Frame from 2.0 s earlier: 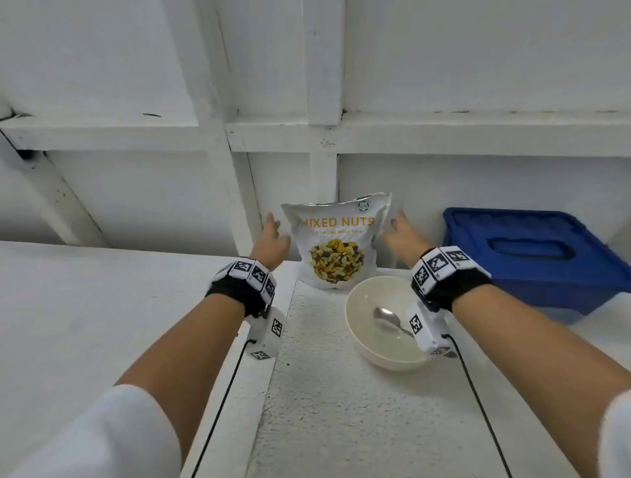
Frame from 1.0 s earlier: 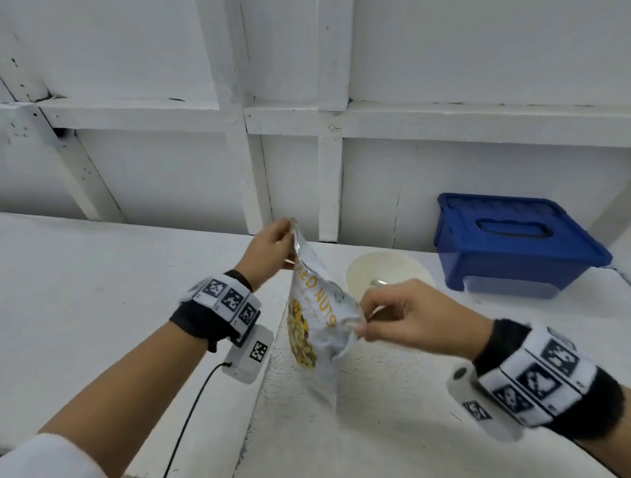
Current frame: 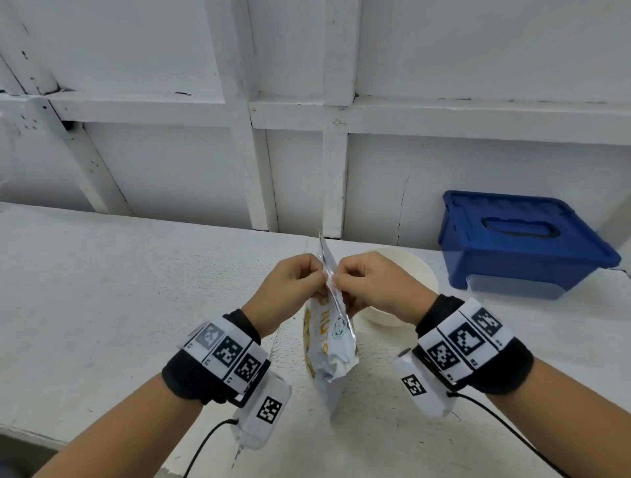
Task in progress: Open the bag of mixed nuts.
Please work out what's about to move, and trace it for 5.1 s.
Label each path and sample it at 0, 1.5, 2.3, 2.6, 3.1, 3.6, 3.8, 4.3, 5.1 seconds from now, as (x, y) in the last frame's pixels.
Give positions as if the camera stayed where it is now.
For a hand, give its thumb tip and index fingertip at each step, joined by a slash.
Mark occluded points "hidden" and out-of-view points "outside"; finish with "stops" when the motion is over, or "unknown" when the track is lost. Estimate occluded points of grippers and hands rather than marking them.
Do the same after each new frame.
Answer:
silver mixed nuts pouch: (328, 333) (344, 347) (346, 351) (347, 352) (347, 356) (348, 361) (347, 358) (351, 357) (361, 364)
left hand: (330, 274)/(324, 283) (348, 294)/(328, 283) (330, 296)/(329, 293) (327, 344)/(327, 315) (328, 335)/(315, 324) (335, 351)/(331, 335) (330, 346)/(318, 340) (348, 319)/(349, 307) (366, 313)/(356, 305)
right hand: (332, 280)/(332, 293) (361, 287)/(381, 289) (387, 306)/(389, 307) (372, 339)/(378, 317) (383, 345)/(389, 345) (374, 346)/(366, 324) (375, 351)/(389, 338) (383, 347)/(380, 341) (388, 300)/(412, 308)

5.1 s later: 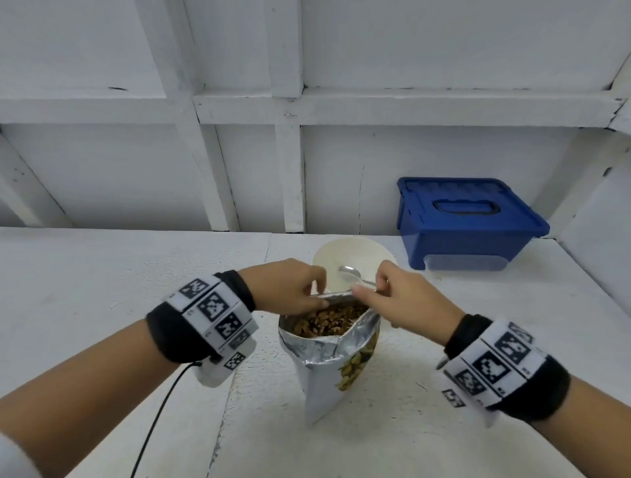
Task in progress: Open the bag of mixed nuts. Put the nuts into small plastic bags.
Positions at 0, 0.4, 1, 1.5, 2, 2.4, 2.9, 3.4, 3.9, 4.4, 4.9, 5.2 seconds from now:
silver mixed nuts pouch: (329, 352) (339, 354) (340, 372) (349, 366) (345, 354) (327, 348) (309, 338) stops
metal spoon: (363, 279) (363, 279) (363, 279) (363, 279) (363, 279) (363, 279) (363, 279) (382, 269) (343, 300) (337, 300) stops
cream bowl: (355, 266) (355, 266) (355, 266) (355, 266) (355, 266) (355, 266) (355, 266) (355, 266) (355, 266) (355, 266) (403, 333) (394, 348)
left hand: (330, 301)/(320, 295) (317, 293)/(303, 305) (348, 352)/(328, 353) (362, 351)/(347, 352) (352, 349)/(328, 364) (303, 293)/(316, 285) (264, 268)/(270, 244) (251, 322)/(245, 302) stops
right hand: (350, 286)/(373, 291) (375, 306)/(369, 305) (358, 345)/(350, 337) (334, 312)/(318, 308) (349, 279)/(329, 280) (353, 306)/(338, 288) (365, 265)/(355, 254) (411, 262)/(408, 280) (390, 272)/(390, 298) (382, 287)/(393, 281) (444, 347)/(437, 329) (436, 346)/(452, 317)

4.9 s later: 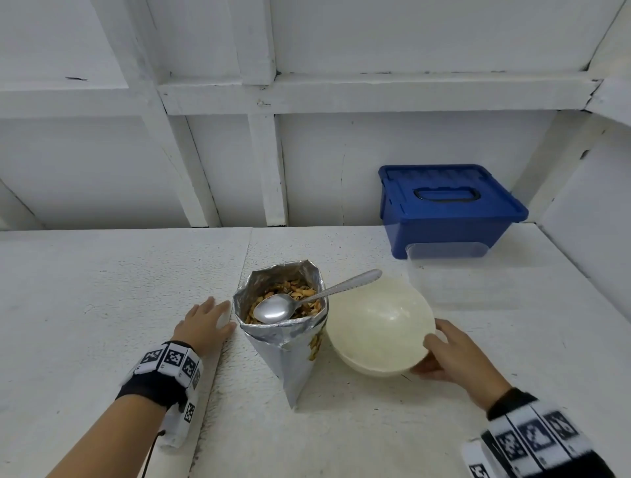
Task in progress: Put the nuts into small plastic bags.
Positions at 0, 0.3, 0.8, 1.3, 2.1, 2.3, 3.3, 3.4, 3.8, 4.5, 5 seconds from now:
metal spoon: (315, 296) (315, 296) (315, 296) (315, 296) (315, 296) (315, 296) (312, 275) (313, 280) (321, 284) (332, 261) (302, 236)
cream bowl: (380, 326) (372, 342) stops
small clear plastic bag: hidden hidden hidden (319, 224) (277, 288) (252, 292) (235, 291) (235, 291) (234, 291) (260, 288) (251, 285)
left hand: (233, 319)/(228, 299) (231, 320)/(229, 301) (232, 319)/(229, 303) (291, 252)/(274, 199) (310, 322)/(296, 252) (282, 314)/(271, 267) (257, 307)/(250, 268) (256, 307)/(251, 267) (256, 309)/(252, 266) (284, 309)/(275, 263) (283, 292)/(263, 257)
right hand: (424, 337)/(418, 319) (416, 336)/(432, 306) (404, 319)/(399, 324) (350, 254)/(345, 243) (297, 288)/(281, 295) (318, 271)/(309, 248) (308, 271)/(306, 273) (316, 260)/(314, 270) (351, 252)/(338, 263) (371, 228)/(357, 236) (324, 193)/(315, 203)

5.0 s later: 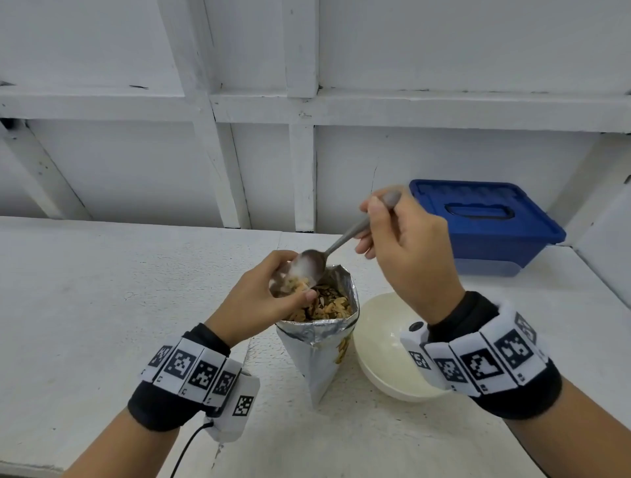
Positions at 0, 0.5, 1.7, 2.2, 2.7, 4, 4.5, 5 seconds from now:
metal spoon: (343, 239) (347, 282) (378, 271) (360, 267) (357, 227) (370, 281) (362, 247) (372, 223)
small clear plastic bag: (290, 283) (275, 282) (287, 289) (301, 290) (284, 281) (281, 286) (300, 275) (268, 267)
left hand: (319, 292)/(301, 258) (295, 290)/(287, 260) (312, 308)/(301, 265) (327, 310)/(316, 268) (307, 289)/(295, 262) (308, 300)/(294, 262) (327, 297)/(312, 254) (293, 270)/(280, 249)
right hand: (372, 199)/(362, 209) (356, 275)/(345, 272) (427, 244)/(411, 251) (401, 235)/(388, 244) (395, 185)/(378, 192) (414, 252)/(401, 259) (404, 206)/(392, 218) (421, 185)/(405, 195)

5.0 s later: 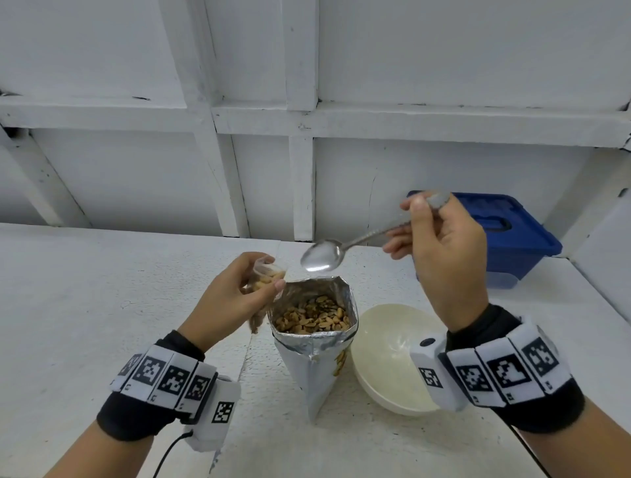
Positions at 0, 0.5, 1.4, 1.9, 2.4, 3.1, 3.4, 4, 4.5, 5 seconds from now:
metal spoon: (369, 236) (344, 305) stops
small clear plastic bag: (265, 278) (271, 258) (359, 262) (476, 279) (450, 283) stops
small clear plastic bag: hidden hidden hidden hidden hidden hidden hidden (391, 224) (344, 280) (331, 290)
left hand: (290, 281)/(278, 260) (285, 240)/(274, 225) (328, 247)/(334, 242) (259, 320)/(260, 308) (258, 335)/(256, 309) (260, 330)/(252, 321) (262, 328)/(255, 320) (319, 230)/(322, 199) (357, 304)/(351, 245) (357, 324)/(343, 256)
right hand: (416, 199)/(401, 209) (369, 270)/(378, 253) (380, 241)/(373, 238) (495, 268)/(488, 267) (459, 277)/(464, 275) (399, 372)/(393, 356) (406, 341)/(406, 343) (423, 211)/(415, 202) (347, 255)/(342, 263) (339, 275)/(339, 283)

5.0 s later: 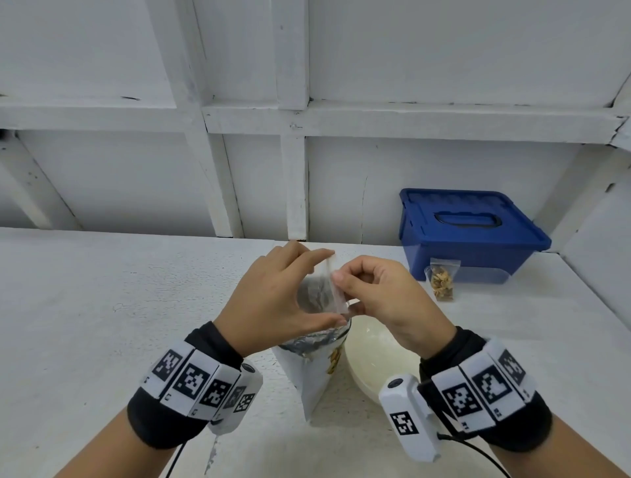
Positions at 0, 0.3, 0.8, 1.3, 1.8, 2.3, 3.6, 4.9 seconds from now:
metal spoon: (336, 304) (336, 304) (336, 304) (336, 304) (349, 280) (342, 300) (327, 264) (344, 298)
small clear plastic bag: (323, 289) (319, 285) (312, 290) (266, 292) (266, 294) (269, 293) (289, 296) (264, 292)
left hand: (349, 321)/(334, 255) (349, 312)/(334, 262) (343, 306)/(332, 268) (287, 298)/(284, 279) (291, 308)/(282, 279) (290, 311)/(282, 272) (315, 317)/(300, 273) (288, 304)/(281, 270)
right hand: (331, 273)/(331, 282) (336, 269)/(332, 274) (335, 288)/(297, 273) (362, 268)/(376, 257) (343, 275)/(335, 279) (362, 271)/(350, 287) (347, 227)/(338, 244) (374, 264)/(361, 280)

